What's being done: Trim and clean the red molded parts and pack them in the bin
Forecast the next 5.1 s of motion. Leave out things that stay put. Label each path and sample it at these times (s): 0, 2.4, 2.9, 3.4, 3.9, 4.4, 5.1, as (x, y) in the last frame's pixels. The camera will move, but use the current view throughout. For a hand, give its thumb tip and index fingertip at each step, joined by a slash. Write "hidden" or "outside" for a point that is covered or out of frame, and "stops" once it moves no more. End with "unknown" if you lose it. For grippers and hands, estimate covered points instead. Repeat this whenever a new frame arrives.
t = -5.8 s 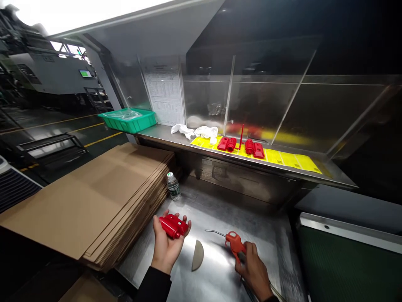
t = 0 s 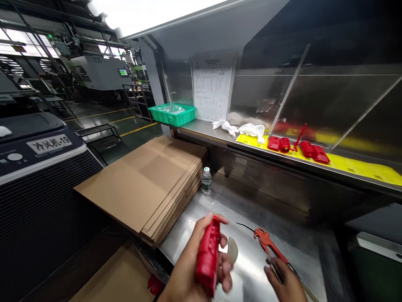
red molded part: hidden outside outside (312, 266) (217, 223) (245, 246) (199, 238)
red molded part: hidden outside outside outside (360, 294) (333, 290) outside
orange air blow gun: (264, 240) (260, 231) stops
red plastic sprue: hidden hidden hidden outside (269, 229) (302, 261) (242, 290)

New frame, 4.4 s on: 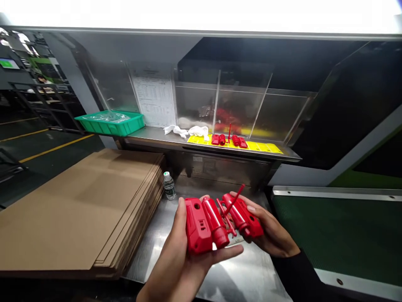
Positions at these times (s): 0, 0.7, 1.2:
red molded part: (204, 223) (166, 234) (164, 224)
red molded part: (242, 216) (220, 237) (212, 214)
red plastic sprue: (230, 210) (193, 242) (182, 217)
left hand: (192, 201)/(216, 201) (147, 205)/(183, 209) (160, 208)/(179, 199)
right hand: (248, 206)/(235, 194) (236, 254)/(219, 223) (226, 203)/(205, 207)

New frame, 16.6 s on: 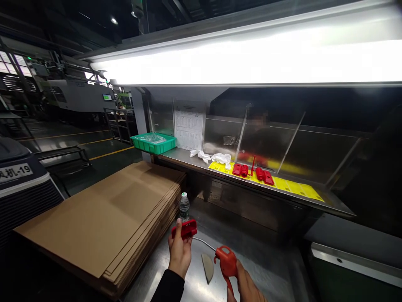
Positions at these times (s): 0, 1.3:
red molded part: (185, 229) (202, 255)
orange air blow gun: (227, 260) (237, 300)
left hand: (180, 222)/(181, 223) (181, 247)/(208, 241)
right hand: (236, 283)/(236, 258) (245, 272)/(247, 262)

